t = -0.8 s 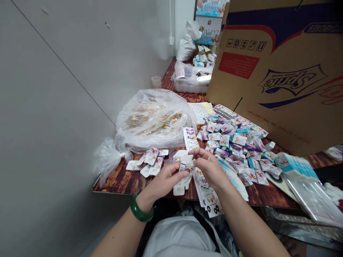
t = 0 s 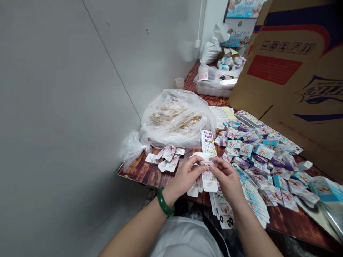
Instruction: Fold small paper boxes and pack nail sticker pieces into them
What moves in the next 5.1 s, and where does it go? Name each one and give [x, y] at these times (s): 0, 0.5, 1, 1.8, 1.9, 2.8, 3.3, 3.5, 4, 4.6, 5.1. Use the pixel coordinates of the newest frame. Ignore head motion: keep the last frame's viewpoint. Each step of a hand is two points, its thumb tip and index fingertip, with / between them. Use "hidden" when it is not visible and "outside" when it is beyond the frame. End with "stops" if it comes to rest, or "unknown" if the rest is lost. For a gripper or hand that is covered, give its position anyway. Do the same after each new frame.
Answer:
small purple and white paper box: [208, 170] [201, 165] [203, 164] [165, 146] [164, 147] [154, 149] stops
small purple and white paper box: hidden hidden hidden [195, 178] [195, 178] [201, 177] [207, 174] [207, 171] [201, 163] [200, 173] [200, 165]
left hand: [207, 167]/[206, 164] [202, 173]/[202, 155] [201, 172]/[203, 155] [172, 149]/[165, 138] [171, 148]/[157, 133] [197, 171]/[209, 174] [212, 196]/[211, 167] [213, 192]/[212, 165] [203, 161]/[200, 153] [199, 163]/[198, 161] [199, 171]/[199, 155]
right hand: [211, 167]/[211, 160] [206, 160]/[207, 154] [212, 159]/[212, 158] [206, 162]/[208, 158] [202, 167]/[206, 160] [211, 168]/[214, 151] [212, 173]/[207, 156] [214, 172]/[207, 154] [209, 163]/[207, 160] [205, 166]/[204, 166] [205, 165]/[203, 159]

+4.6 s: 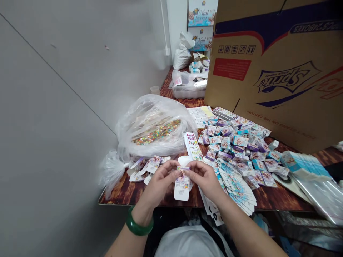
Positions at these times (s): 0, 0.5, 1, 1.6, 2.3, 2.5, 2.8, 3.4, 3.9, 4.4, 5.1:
small purple and white paper box: [183, 179] [183, 171] [184, 171] [176, 167] [145, 166] stops
small purple and white paper box: hidden hidden hidden [186, 176] [193, 178] [193, 187] [193, 187] [188, 174] [186, 172] [185, 171] [182, 170]
left hand: [180, 170]/[180, 167] [184, 176]/[181, 160] [186, 177]/[182, 159] [176, 172]/[171, 155] [184, 173]/[184, 169] [188, 189]/[200, 185] [197, 203]/[202, 178] [190, 175]/[191, 168] [187, 174]/[182, 162] [188, 181]/[183, 162] [183, 177]/[180, 162]
right hand: [185, 171]/[185, 171] [186, 170]/[184, 164] [189, 168]/[185, 167] [182, 182]/[181, 160] [196, 166]/[197, 158] [196, 171]/[195, 159] [196, 175]/[191, 159] [192, 167]/[189, 162] [190, 169]/[191, 160] [186, 168]/[188, 157] [184, 166]/[181, 166]

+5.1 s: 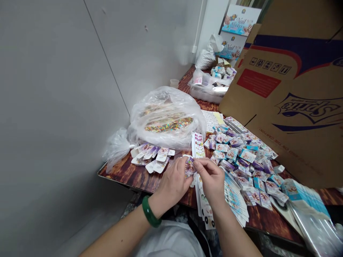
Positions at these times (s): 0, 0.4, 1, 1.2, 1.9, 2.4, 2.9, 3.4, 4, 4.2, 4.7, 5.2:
small purple and white paper box: [189, 166] [164, 147] [150, 152] stops
small purple and white paper box: hidden [184, 169] [188, 168] [187, 168] [187, 168] [183, 170] [185, 197] [187, 178] [192, 172] [191, 178] [190, 170] [190, 170]
left hand: [188, 173]/[189, 158] [170, 153]/[165, 143] [188, 176]/[190, 163] [186, 178]/[189, 165] [184, 168]/[185, 156] [189, 166]/[193, 166] [193, 198]/[194, 200] [196, 175]/[198, 176] [192, 171]/[190, 159] [190, 169]/[190, 165] [188, 176]/[189, 161] [192, 177]/[192, 162]
right hand: [196, 163]/[193, 162] [200, 162]/[201, 157] [191, 172]/[195, 154] [194, 168]/[196, 159] [193, 172]/[194, 172] [192, 169]/[195, 170] [191, 186]/[194, 187] [195, 175]/[197, 175] [198, 165]/[198, 161] [195, 168]/[193, 168] [193, 169]/[192, 165] [196, 170]/[192, 163]

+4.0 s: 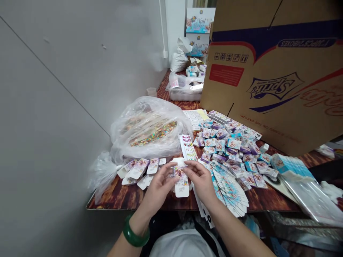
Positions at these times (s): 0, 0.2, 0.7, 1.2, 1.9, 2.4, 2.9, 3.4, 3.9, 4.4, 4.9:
small purple and white paper box: [181, 177] [181, 184] [180, 175] [179, 176] [146, 164] [142, 166] stops
small purple and white paper box: hidden hidden hidden hidden [178, 174] [173, 175] [171, 199] [173, 184] [180, 172] stops
left hand: [180, 177]/[177, 165] [178, 176]/[179, 171] [180, 182]/[177, 166] [183, 183]/[180, 167] [164, 169]/[160, 160] [180, 175]/[185, 171] [180, 191]/[186, 208] [186, 181]/[185, 175] [181, 175]/[173, 157] [179, 173]/[179, 161] [183, 180]/[179, 162]
right hand: [184, 169]/[185, 164] [183, 173]/[182, 173] [181, 175]/[179, 170] [183, 175]/[177, 170] [182, 177]/[184, 167] [181, 176]/[184, 176] [180, 185]/[181, 181] [180, 176]/[184, 181] [186, 168]/[187, 160] [183, 172]/[183, 160] [181, 170]/[183, 168]

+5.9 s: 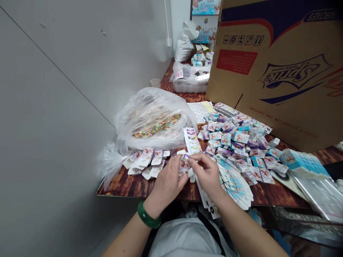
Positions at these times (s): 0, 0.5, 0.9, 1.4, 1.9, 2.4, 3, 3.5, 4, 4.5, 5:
small purple and white paper box: [184, 165] [171, 159] [151, 153] [148, 155] stops
small purple and white paper box: hidden [183, 166] [183, 163] [181, 165] [178, 188] [184, 171] [186, 164] [186, 170] [185, 163] [183, 164] [180, 164]
left hand: [183, 172]/[183, 155] [172, 165]/[170, 149] [155, 156]/[144, 145] [186, 165]/[189, 158] [190, 184]/[188, 196] [190, 173]/[193, 178] [188, 166]/[188, 161] [185, 165]/[185, 157] [184, 171]/[184, 153] [182, 171]/[184, 154] [180, 172]/[182, 154]
right hand: [190, 160]/[188, 161] [181, 170]/[182, 152] [185, 166]/[190, 156] [189, 162]/[190, 167] [185, 177]/[186, 171] [189, 175]/[188, 177] [190, 162]/[193, 153] [188, 164]/[187, 157] [186, 163]/[184, 156] [186, 160]/[185, 159] [186, 161]/[182, 162]

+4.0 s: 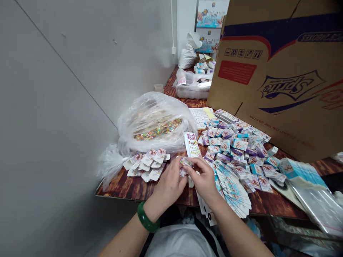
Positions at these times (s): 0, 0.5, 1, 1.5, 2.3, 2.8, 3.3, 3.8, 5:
small purple and white paper box: [185, 167] [183, 168] [180, 168] [152, 155] [148, 158] stops
small purple and white paper box: hidden hidden hidden [182, 169] [183, 182] [182, 185] [181, 175] [184, 170] [186, 169]
left hand: [183, 175]/[184, 157] [181, 175]/[184, 158] [180, 176]/[182, 158] [157, 160]/[150, 148] [190, 187]/[189, 192] [188, 193]/[190, 189] [184, 168]/[186, 175] [182, 167]/[176, 155] [183, 178]/[185, 161]
right hand: [186, 167]/[184, 160] [186, 164]/[185, 164] [186, 165]/[182, 166] [186, 168]/[189, 155] [188, 178]/[187, 174] [187, 183]/[190, 176] [186, 169]/[189, 171] [189, 164]/[190, 158] [186, 166]/[186, 165]

